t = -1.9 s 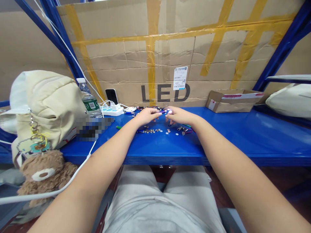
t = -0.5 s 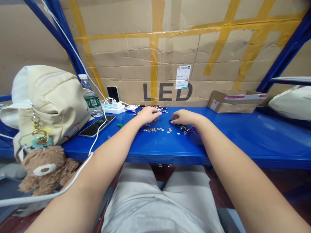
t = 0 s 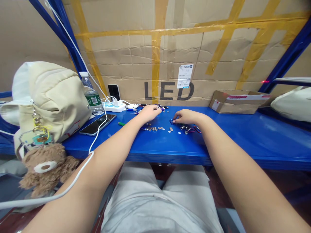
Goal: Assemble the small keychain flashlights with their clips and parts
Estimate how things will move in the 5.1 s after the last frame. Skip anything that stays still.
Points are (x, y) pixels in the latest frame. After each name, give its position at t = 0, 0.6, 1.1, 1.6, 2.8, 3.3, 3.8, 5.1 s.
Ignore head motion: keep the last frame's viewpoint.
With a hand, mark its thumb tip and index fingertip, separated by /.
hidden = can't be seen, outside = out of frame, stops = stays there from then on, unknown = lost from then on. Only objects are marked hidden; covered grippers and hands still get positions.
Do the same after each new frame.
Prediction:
left hand: (160, 110)/(158, 115) (163, 115)/(157, 120) (163, 117)/(157, 121) (161, 116)/(157, 120) (169, 113)/(167, 114) (160, 107)/(156, 112) (131, 105)/(127, 109) (162, 107)/(159, 113)
right hand: (173, 123)/(173, 122) (173, 123)/(174, 122) (173, 118)/(178, 120) (178, 115)/(179, 115) (172, 114)/(171, 113) (167, 115)/(166, 109) (168, 113)/(167, 109) (166, 110)/(168, 117)

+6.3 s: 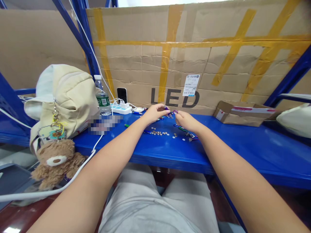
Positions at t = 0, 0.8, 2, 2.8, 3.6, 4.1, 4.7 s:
red mini flashlight: hidden hidden hidden (147, 119) (163, 118) (168, 123) (169, 124)
left hand: (171, 112)/(170, 111) (171, 112)/(169, 109) (160, 108)/(159, 110) (147, 123)/(146, 118) (165, 120)/(166, 118) (168, 128)/(169, 125) (170, 129)/(168, 128)
right hand: (175, 114)/(177, 120) (175, 113)/(180, 119) (174, 115)/(175, 118) (171, 125)/(172, 124) (173, 132)/(171, 131) (177, 134)/(175, 135) (172, 121)/(171, 122)

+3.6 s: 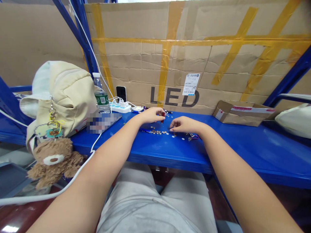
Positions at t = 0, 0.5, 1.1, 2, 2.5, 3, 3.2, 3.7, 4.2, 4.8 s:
red mini flashlight: (162, 117) (167, 122) (168, 123) (168, 122) (167, 122) (165, 120) stops
left hand: (164, 120)/(165, 117) (168, 127)/(169, 124) (170, 128)/(168, 128) (167, 128)/(170, 125) (168, 127)/(169, 125) (165, 124)/(166, 122) stops
right hand: (172, 131)/(171, 130) (177, 133)/(174, 134) (171, 120)/(170, 121) (175, 127)/(173, 127) (170, 121)/(169, 119) (168, 132)/(166, 131) (168, 133)/(165, 133) (172, 131)/(168, 131) stops

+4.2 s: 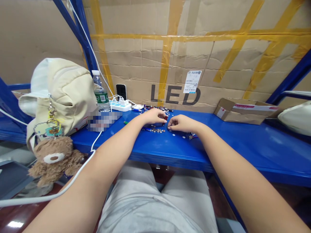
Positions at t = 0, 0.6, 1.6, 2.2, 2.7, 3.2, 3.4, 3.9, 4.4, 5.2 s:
flashlight end cap with clip: hidden hidden hidden hidden hidden (187, 130) (185, 130) (178, 119) (170, 113) (172, 112)
left hand: (165, 123)/(167, 120) (166, 123)/(167, 121) (167, 125)/(169, 122) (167, 124)/(169, 122) (168, 124)/(168, 123) (167, 124)/(168, 121) (167, 124)/(168, 121) (167, 124)/(168, 121) (168, 123)/(168, 122) (173, 115)/(172, 119)
right hand: (171, 129)/(169, 129) (172, 130)/(170, 129) (175, 118)/(174, 118) (172, 119)/(172, 118) (169, 118)/(168, 117) (189, 133)/(187, 132) (186, 134)/(185, 133) (177, 119)/(177, 117) (172, 112)/(173, 112) (172, 109)/(174, 112)

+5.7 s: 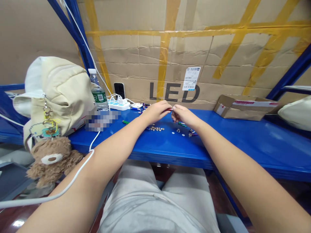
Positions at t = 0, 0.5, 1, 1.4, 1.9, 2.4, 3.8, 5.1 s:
red mini flashlight: (169, 110) (167, 108) (164, 106) (163, 108) (165, 111) (165, 111) (165, 112) (165, 116)
flashlight end cap with clip: (173, 111) (173, 106) (171, 104) (170, 108) (170, 109) (171, 110) (170, 111) hidden
left hand: (170, 111)/(172, 110) (171, 109)/(172, 108) (169, 106)/(170, 107) (168, 110)/(168, 111) (169, 114)/(171, 114) (170, 113)/(170, 114) (169, 115)/(169, 116) (167, 119)/(168, 120)
right hand: (171, 107)/(174, 113) (172, 103)/(175, 112) (173, 107)/(173, 108) (171, 111)/(172, 111) (171, 112)/(171, 115) (172, 111)/(174, 116) (171, 112)/(170, 116) (171, 119)/(172, 120)

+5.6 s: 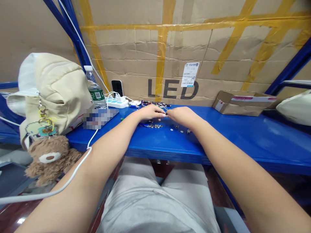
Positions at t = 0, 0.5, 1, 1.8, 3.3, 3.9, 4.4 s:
left hand: (165, 116)/(166, 117) (167, 115)/(166, 117) (166, 117)/(165, 119) (166, 120)/(164, 122) (166, 123)/(163, 124) stops

